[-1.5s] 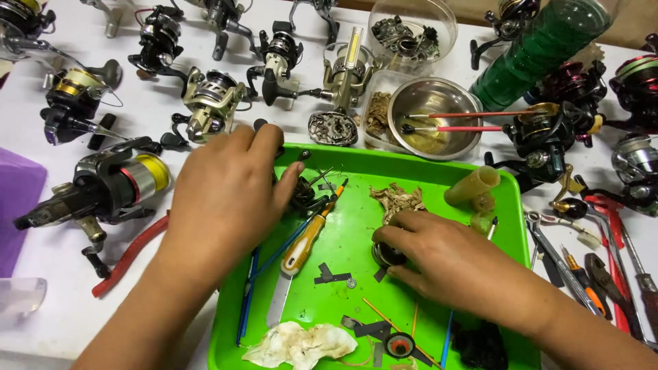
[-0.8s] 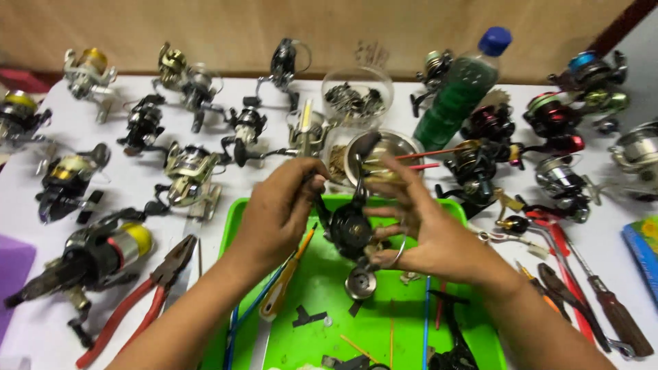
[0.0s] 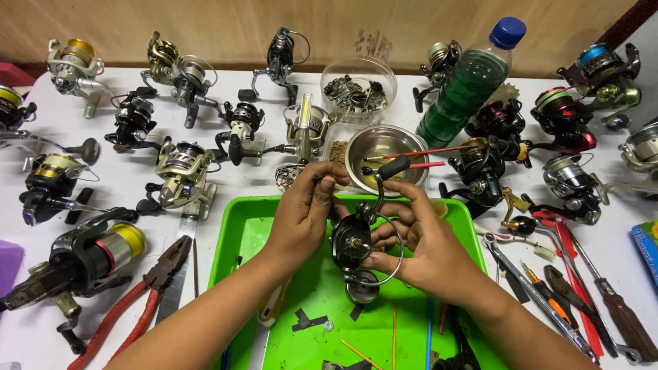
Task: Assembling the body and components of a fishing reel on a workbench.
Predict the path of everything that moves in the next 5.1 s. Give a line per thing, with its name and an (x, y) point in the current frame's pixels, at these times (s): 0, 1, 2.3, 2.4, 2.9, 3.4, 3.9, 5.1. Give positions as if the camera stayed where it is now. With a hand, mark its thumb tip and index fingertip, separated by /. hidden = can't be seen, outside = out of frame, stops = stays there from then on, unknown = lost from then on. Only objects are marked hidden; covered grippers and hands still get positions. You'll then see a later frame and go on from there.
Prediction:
black spinning reel with wire bail: (353, 242) (328, 199) (329, 223) (332, 221) (327, 222) (325, 214) (319, 210) (312, 209)
metal reel spool: (363, 287) (363, 287) (361, 204) (358, 205) (335, 213) (333, 200) (321, 199) (394, 239)
left hand: (329, 182)/(344, 177) (309, 191)/(325, 150) (320, 197)/(338, 187) (321, 199)/(339, 186) (318, 195)/(337, 187) (320, 203)/(341, 180) (333, 218)/(336, 164) (304, 181)/(333, 175)
right hand: (365, 265)/(383, 186) (354, 250)/(363, 195) (373, 218)/(386, 199) (370, 221)/(378, 201) (345, 235)/(355, 209) (341, 220)/(351, 203) (333, 214)/(336, 187) (411, 259)/(400, 212)

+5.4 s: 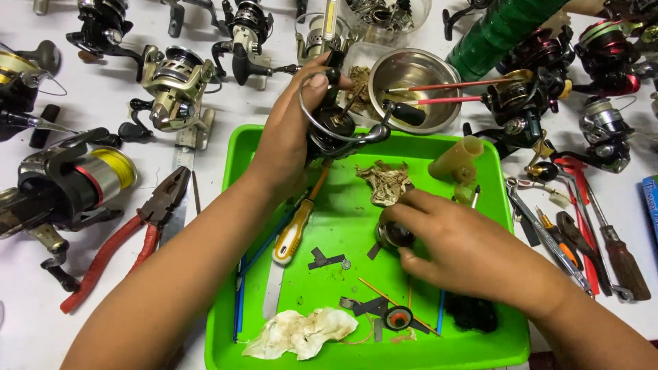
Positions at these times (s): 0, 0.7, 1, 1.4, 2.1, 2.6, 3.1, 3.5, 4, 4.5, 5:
black spinning reel with wire bail: (332, 128) (330, 126) (337, 132) (344, 151) (345, 157) (343, 162) (343, 167) (345, 170) (349, 170) (342, 158) (348, 166)
small toothed metal washer: (347, 264) (375, 230) (394, 207) (424, 171) (381, 141) (379, 151) (378, 152) (373, 162) (377, 164) (382, 170) (386, 172)
left hand: (321, 79)/(350, 84) (320, 84)/(347, 89) (331, 94)/(350, 95) (343, 109)/(363, 111) (350, 114)/(364, 118) (352, 120)/(366, 124) (353, 123)/(368, 129) (354, 123)/(369, 130) (355, 126)/(366, 127) (351, 137)/(361, 121) (361, 139)/(367, 128)
right hand: (402, 254)/(388, 220) (354, 262)/(363, 265) (355, 277)/(361, 273) (436, 178)/(423, 169) (392, 142)/(379, 128) (379, 163)/(376, 141) (377, 163)/(383, 148) (375, 174)/(395, 154) (375, 165)/(399, 163) (387, 170)/(405, 164) (393, 182)/(396, 167)

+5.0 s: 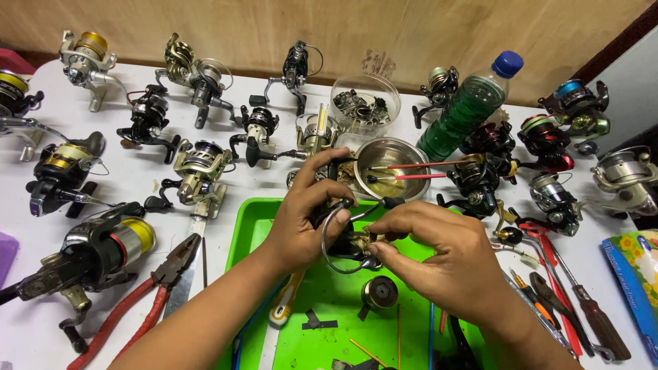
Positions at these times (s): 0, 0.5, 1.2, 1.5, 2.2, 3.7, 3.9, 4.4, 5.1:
black spinning reel with wire bail: (337, 232) (344, 237) (335, 224) (334, 223) (333, 223) stops
pink-handled paintbrush: (438, 313) (438, 313) (438, 313) (438, 313) (438, 313) (528, 238) (508, 240) (523, 220) (497, 215)
black reel housing with foot: (460, 347) (460, 347) (460, 347) (473, 352) outside (439, 359) stops
small toothed metal washer: (365, 237) (352, 229) (337, 219) (336, 218) (337, 217) (331, 215) stops
left hand: (346, 213)/(352, 203) (356, 223)/(360, 211) (331, 192)/(338, 195) (330, 192)/(333, 196) (331, 194)/(335, 195) (324, 188)/(330, 190) stops
right hand: (371, 245)/(373, 233) (356, 252)/(360, 241) (468, 286)/(467, 287) (440, 314)/(445, 294) (410, 338)/(422, 334) (477, 255)/(479, 250) (464, 260)/(465, 252) (479, 238)/(480, 236) (464, 231)/(467, 227)

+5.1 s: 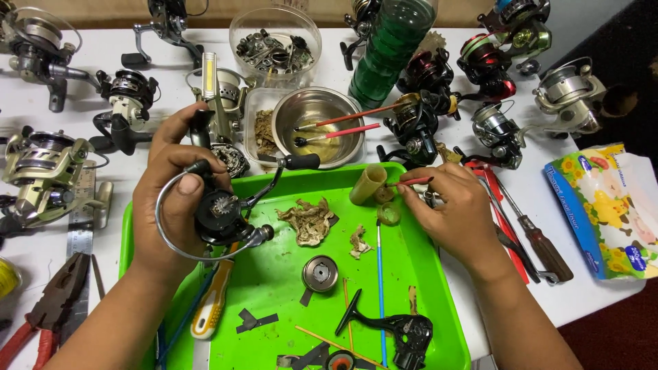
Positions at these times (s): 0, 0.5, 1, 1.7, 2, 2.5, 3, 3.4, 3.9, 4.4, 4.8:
pink-handled paintbrush: (416, 181) (439, 173) (363, 228) (262, 256) (270, 247) (239, 301) (215, 300) (272, 272) (289, 227) (290, 238) (292, 239)
left hand: (196, 176)/(218, 177) (197, 177)/(223, 172) (202, 180)/(231, 175) (207, 181)/(235, 175) (204, 180)/(234, 174) (221, 183)/(236, 169) (226, 192)/(240, 176) (217, 187)/(235, 174) (214, 184)/(242, 176) stops
right hand: (403, 186)/(406, 181) (430, 176)/(431, 171) (369, 213)/(377, 202) (304, 224)/(305, 217) (306, 223)/(305, 215) (291, 245)/(292, 236) (274, 246)/(274, 241) (308, 241)/(304, 233) (306, 214)/(306, 214) (307, 225)/(308, 224) (303, 227)/(304, 219)

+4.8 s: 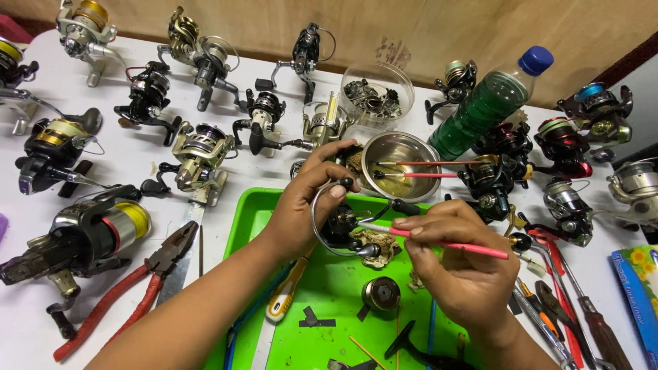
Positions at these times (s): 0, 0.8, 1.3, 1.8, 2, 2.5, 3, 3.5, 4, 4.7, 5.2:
black spinning reel with wire bail: (338, 224) (344, 218) (344, 220) (344, 218) (342, 217) (342, 219) (338, 220) stops
pink-handled paintbrush: (432, 241) (440, 253) (592, 267) (509, 284) (490, 289) (452, 334) stops
left hand: (343, 189)/(356, 189) (350, 194)/(357, 188) (345, 189)/(352, 184) (341, 186)/(349, 185) (339, 187)/(348, 186) (340, 187)/(352, 184) (338, 188)/(352, 184) (332, 181)/(346, 178) (331, 179)/(344, 177) (332, 179)/(345, 178) (334, 183)/(348, 181)
right hand: (407, 241)/(411, 235) (407, 246)/(416, 240) (555, 261)/(571, 253) (476, 297)/(479, 290) (473, 301)/(465, 290) (413, 349)/(414, 334) (356, 352)/(361, 355) (424, 283)/(414, 269) (345, 340)/(359, 348) (340, 344)/(347, 349) (397, 282)/(388, 276)

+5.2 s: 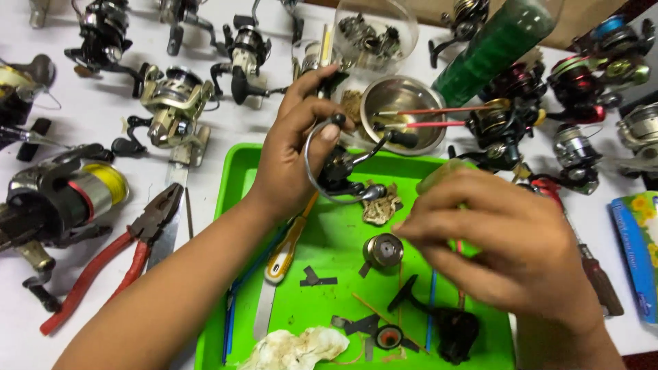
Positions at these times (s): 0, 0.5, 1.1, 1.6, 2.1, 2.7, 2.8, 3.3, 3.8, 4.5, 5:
black spinning reel with wire bail: (336, 168) (343, 177) (346, 178) (348, 180) (350, 177) (352, 181) (353, 182) (342, 169) (339, 160) (344, 168) (345, 167)
metal reel spool: (383, 251) (383, 251) (383, 251) (383, 251) (383, 251) (383, 251) (383, 251) (383, 251) (387, 249) (416, 117) (378, 138)
left hand: (335, 129)/(349, 128) (350, 143)/(360, 141) (353, 146)/(360, 140) (363, 160)/(368, 151) (369, 169)/(374, 155) (374, 178)/(376, 160) (375, 178)/(377, 162) (348, 136)/(354, 131) (335, 123)/(348, 124) (343, 128)/(356, 129) (339, 124)/(355, 124)
right hand: (410, 237)/(399, 231) (388, 186)/(385, 170) (383, 186)/(387, 171) (372, 195)/(380, 186) (389, 192)/(393, 186) (384, 195)/(389, 192) (383, 194)/(389, 191) (448, 220)/(445, 198) (393, 268)/(375, 230) (461, 90)/(451, 105) (396, 136)/(404, 131)

